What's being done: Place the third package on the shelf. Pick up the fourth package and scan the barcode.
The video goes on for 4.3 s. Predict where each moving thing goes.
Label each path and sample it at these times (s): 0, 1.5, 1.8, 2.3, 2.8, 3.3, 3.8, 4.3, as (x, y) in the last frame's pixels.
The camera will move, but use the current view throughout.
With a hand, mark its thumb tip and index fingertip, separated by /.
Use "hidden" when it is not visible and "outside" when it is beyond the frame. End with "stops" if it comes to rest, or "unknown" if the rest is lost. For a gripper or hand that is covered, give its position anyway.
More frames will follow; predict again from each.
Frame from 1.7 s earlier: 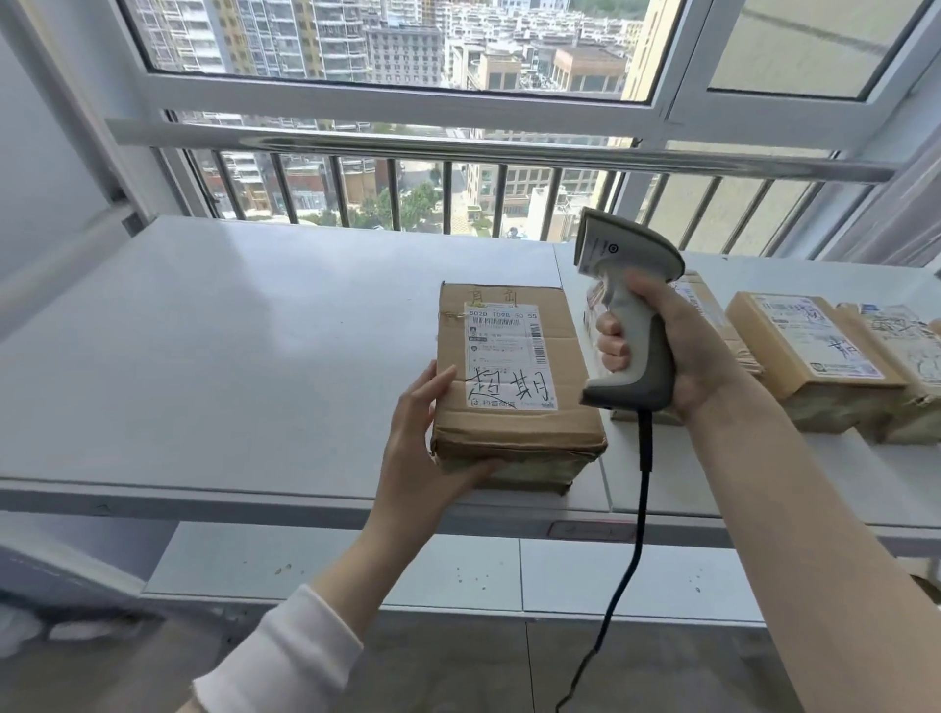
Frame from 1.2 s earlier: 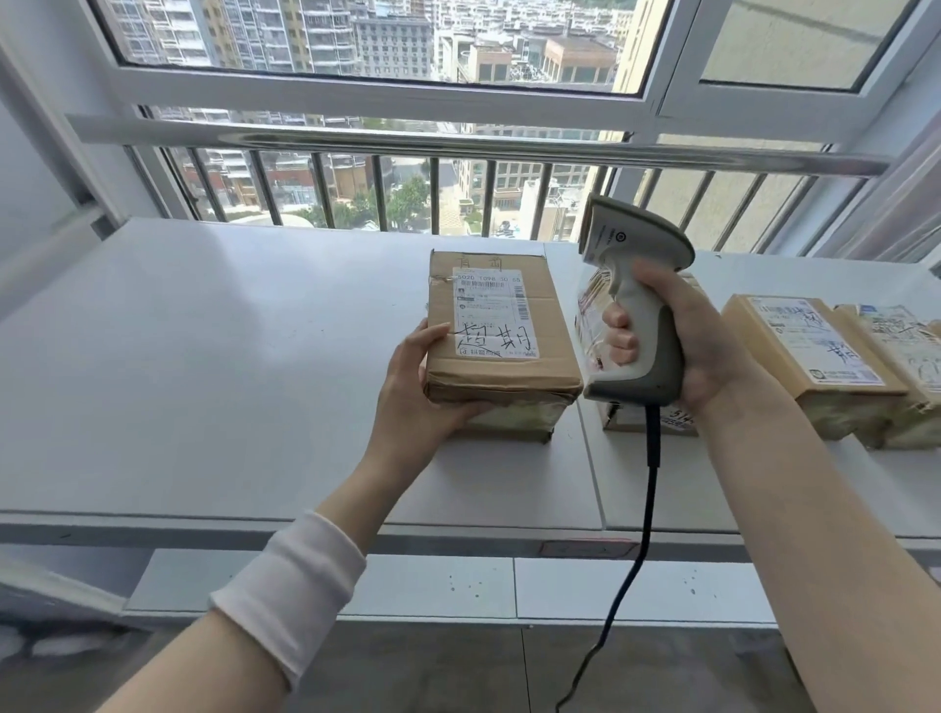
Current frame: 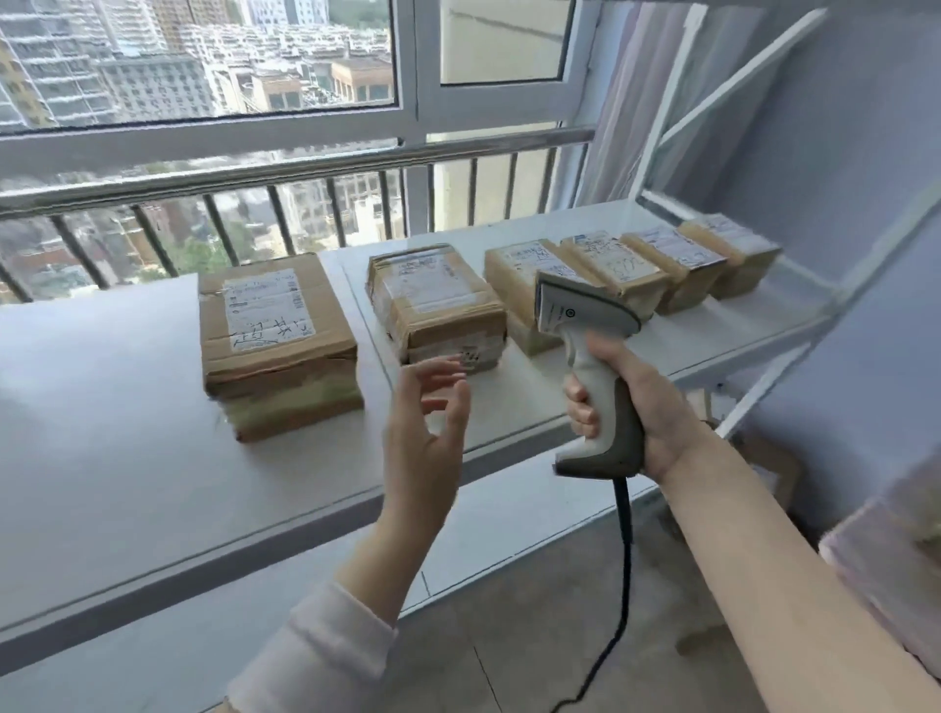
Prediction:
left hand: (464, 375)/(463, 365) outside outside outside outside outside outside outside
right hand: (577, 337)/(578, 379) outside outside outside outside outside unknown

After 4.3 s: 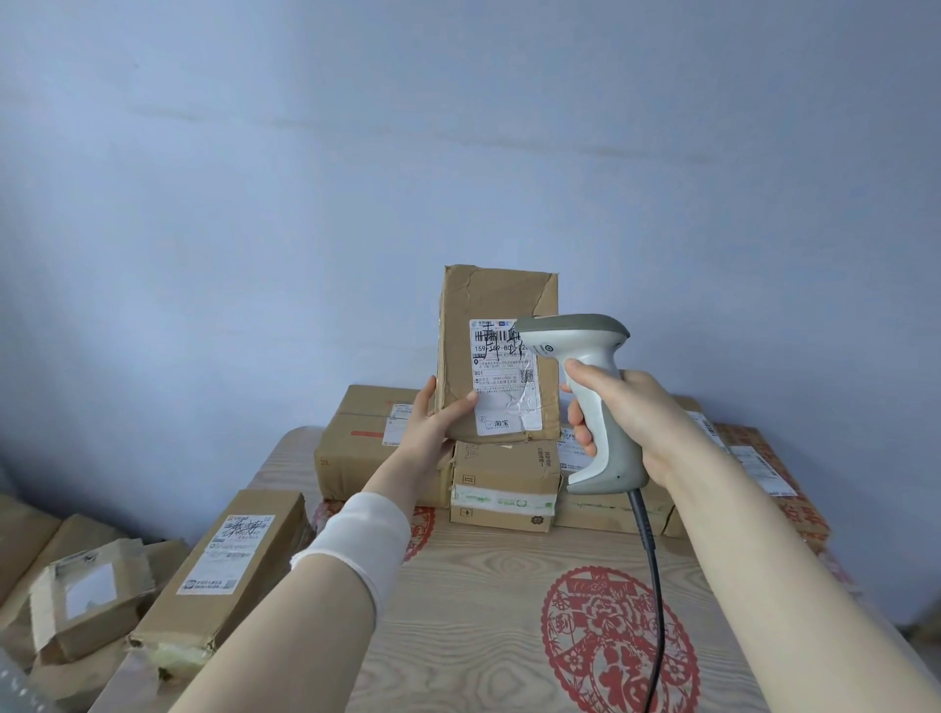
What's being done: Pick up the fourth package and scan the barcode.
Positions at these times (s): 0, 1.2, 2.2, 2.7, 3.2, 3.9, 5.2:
cardboard box with white label and number sticker: (498, 353) (421, 378) hidden hidden hidden hidden hidden
left hand: (479, 399)/(445, 378) (410, 430)/(371, 411) unknown
right hand: (562, 361)/(561, 389) (488, 368)/(496, 417) unknown

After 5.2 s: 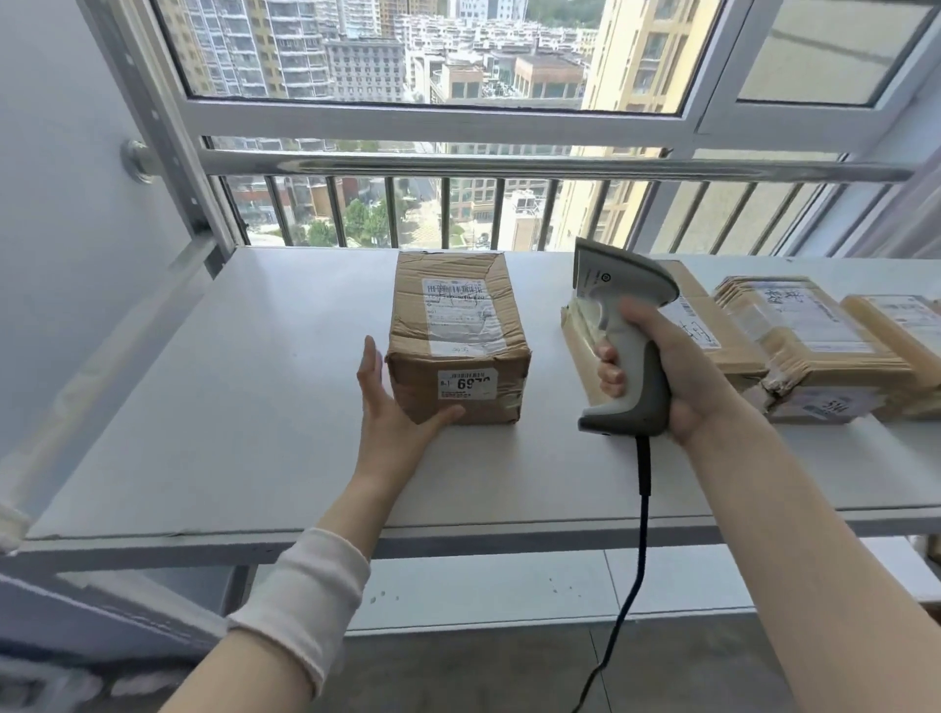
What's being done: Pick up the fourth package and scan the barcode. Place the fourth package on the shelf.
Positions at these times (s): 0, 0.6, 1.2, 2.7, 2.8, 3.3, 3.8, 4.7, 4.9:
cardboard box with white label and number sticker: (457, 332) (659, 422) hidden hidden hidden hidden hidden hidden hidden
left hand: (459, 409)/(370, 337) outside outside outside outside outside outside unknown
right hand: (612, 301)/(605, 329) outside unknown

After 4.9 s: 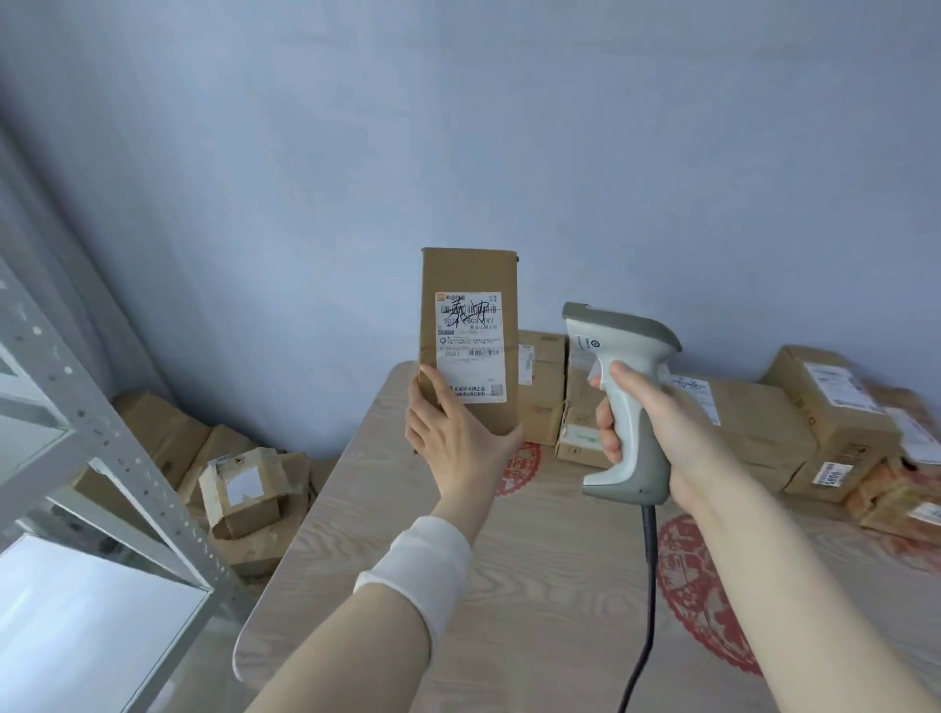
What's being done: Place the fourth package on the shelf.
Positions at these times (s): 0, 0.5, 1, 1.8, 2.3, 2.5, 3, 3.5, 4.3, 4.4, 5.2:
long narrow cardboard box with scribbled label: (469, 344) (484, 339) (492, 330) (483, 325) (482, 325) (481, 326) (482, 325) (355, 417) hidden hidden hidden
left hand: (523, 415)/(419, 363) (540, 425)/(428, 361) (545, 418)/(434, 348) (539, 412)/(427, 345) (538, 414)/(425, 348) (537, 414)/(424, 348) (538, 413)/(426, 346) (427, 461)/(297, 440) unknown
right hand: (603, 364)/(587, 383) (600, 350)/(586, 380) (591, 333)/(580, 367) (578, 327)/(572, 372) (571, 324)/(568, 368) (568, 326)/(569, 369) (584, 324)/(579, 368) (451, 380)/(463, 437) unknown

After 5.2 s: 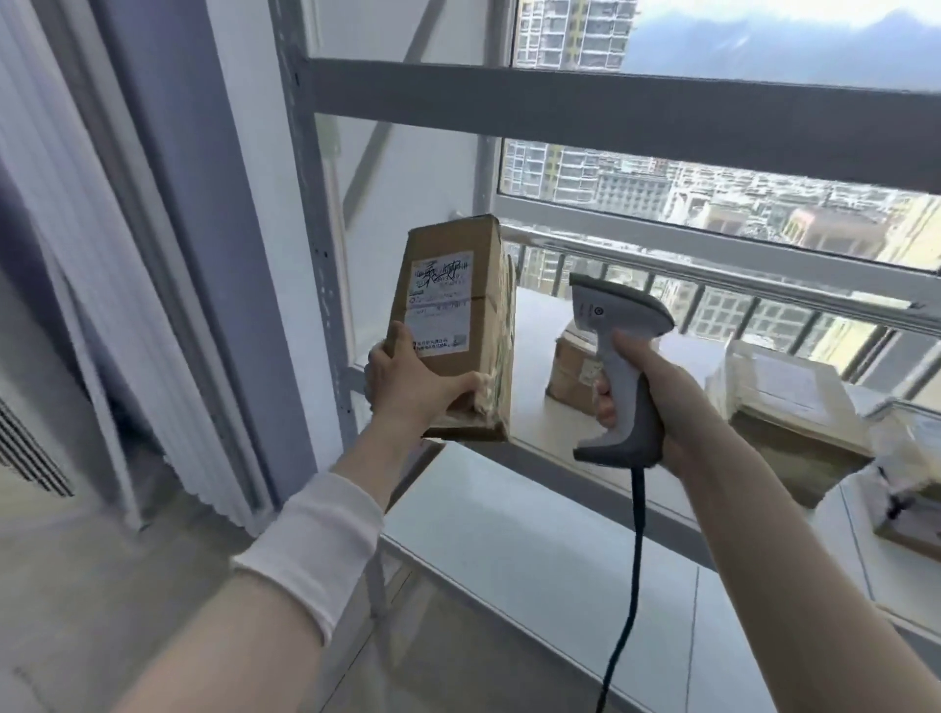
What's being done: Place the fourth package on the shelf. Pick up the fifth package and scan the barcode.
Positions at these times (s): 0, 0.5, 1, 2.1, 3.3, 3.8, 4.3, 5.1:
long narrow cardboard box with scribbled label: (453, 323) (457, 290) (464, 300) (482, 286) (508, 324) hidden hidden hidden
left hand: (484, 371)/(406, 319) (489, 328)/(449, 289) (503, 326)/(465, 293) (493, 326)/(497, 289) (741, 571)/(751, 566) unknown
right hand: (604, 332)/(590, 364) (549, 275)/(539, 296) (548, 272)/(540, 291) (554, 286)/(546, 302) (874, 607)/(826, 636) unknown

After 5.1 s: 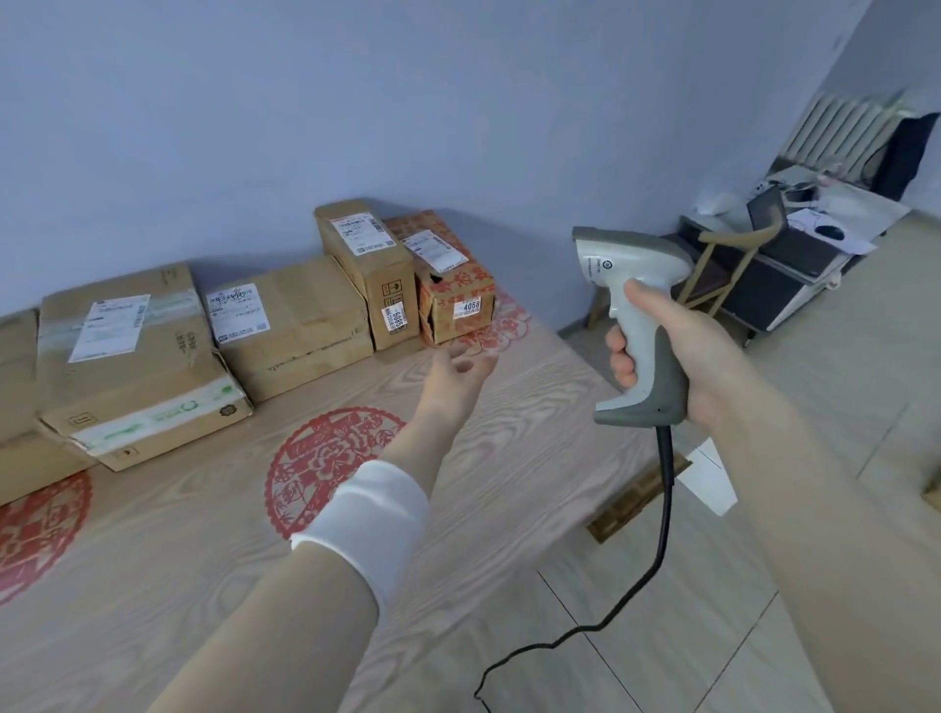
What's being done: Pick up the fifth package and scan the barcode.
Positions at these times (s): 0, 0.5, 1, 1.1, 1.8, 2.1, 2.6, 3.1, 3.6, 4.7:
cardboard box with red printed characters: (443, 273) (443, 273) (437, 268) (436, 271) (437, 269) (451, 263) (459, 224) (317, 243) (257, 202) (242, 202)
left hand: (495, 348)/(466, 347) (451, 275)/(416, 310) (443, 259)/(421, 314) (443, 265)/(428, 314) (444, 282)/(445, 303) (459, 284)/(446, 301) (463, 282)/(443, 283) (333, 345)/(301, 337) (264, 321)/(213, 313) (238, 325)/(185, 319)
right hand: (617, 283)/(612, 323) (532, 225)/(534, 250) (484, 240)/(486, 257) (487, 238)/(487, 257) (511, 234)/(511, 251) (520, 225)/(520, 244) (544, 205)/(535, 233) (447, 225)/(440, 260) (365, 166)/(395, 224) (351, 147)/(386, 208)

